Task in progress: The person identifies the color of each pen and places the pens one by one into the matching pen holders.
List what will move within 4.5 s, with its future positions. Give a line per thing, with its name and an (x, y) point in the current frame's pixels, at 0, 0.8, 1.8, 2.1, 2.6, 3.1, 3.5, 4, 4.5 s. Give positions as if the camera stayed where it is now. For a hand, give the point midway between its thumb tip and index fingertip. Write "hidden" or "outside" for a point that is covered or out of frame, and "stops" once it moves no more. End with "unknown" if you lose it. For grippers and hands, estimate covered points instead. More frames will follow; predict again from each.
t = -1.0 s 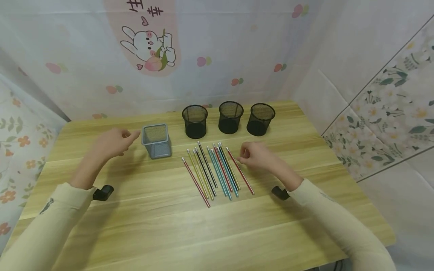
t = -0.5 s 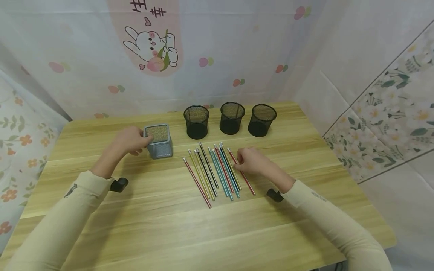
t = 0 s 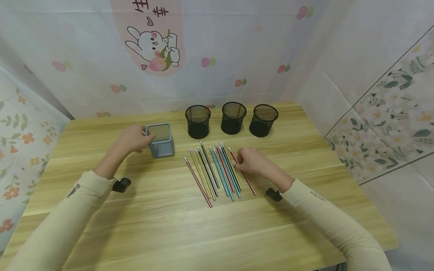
red pencil: (242, 172) (246, 171) (253, 150) (253, 144) (256, 136) (253, 138) (255, 130) (263, 116) (268, 103)
right hand: (240, 165) (244, 165) (252, 144) (252, 138) (256, 131) (253, 133) (256, 127) (266, 112) (272, 100)

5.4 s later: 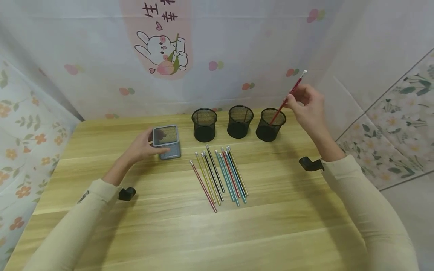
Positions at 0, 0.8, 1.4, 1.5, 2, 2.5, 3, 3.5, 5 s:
red pencil: (288, 99) (283, 104) (277, 115) (275, 116) (270, 118) (262, 114) stops
right hand: (292, 94) (288, 99) (281, 110) (280, 111) (273, 116) (271, 116) (270, 117) (268, 116) (245, 143)

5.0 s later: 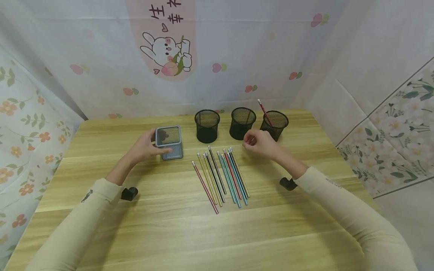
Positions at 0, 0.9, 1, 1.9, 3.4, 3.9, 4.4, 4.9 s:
yellow pencil: (241, 171) (241, 171) (240, 171) (246, 171) (254, 136) (252, 126) (249, 111) (251, 99)
right hand: (247, 144) (240, 160) (240, 160) (242, 162) (252, 126) (250, 116) (251, 102) (254, 89)

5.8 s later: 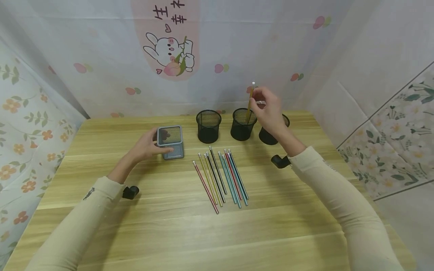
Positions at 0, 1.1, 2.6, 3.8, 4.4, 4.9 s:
yellow pencil: (250, 107) (241, 120) stops
black pencil: (239, 173) (239, 173) (239, 173) (239, 174) (243, 174) (247, 173)
right hand: (253, 96) (243, 115) (241, 126) (237, 160) (239, 161) (241, 161)

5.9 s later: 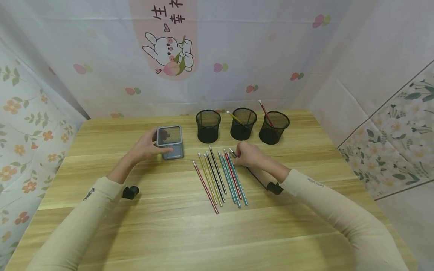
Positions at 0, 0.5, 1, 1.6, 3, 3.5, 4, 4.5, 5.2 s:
black pencil: (250, 170) (249, 158) (243, 148) (234, 138) (217, 112) (211, 117) (205, 122) (204, 127) (205, 129)
right hand: (241, 161) (241, 147) (238, 138) (232, 129) (223, 108) (216, 109) (208, 115) (205, 123) (212, 127)

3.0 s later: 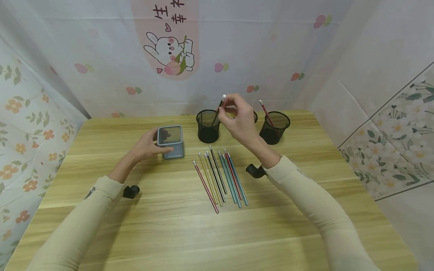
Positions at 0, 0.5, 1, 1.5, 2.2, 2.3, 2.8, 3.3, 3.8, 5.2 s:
black pencil: (218, 112) (212, 117) (206, 121) (205, 126) stops
right hand: (224, 107) (217, 109) (209, 115) (206, 123) (213, 127) (214, 128) (220, 133) (230, 148) (235, 159) (236, 167)

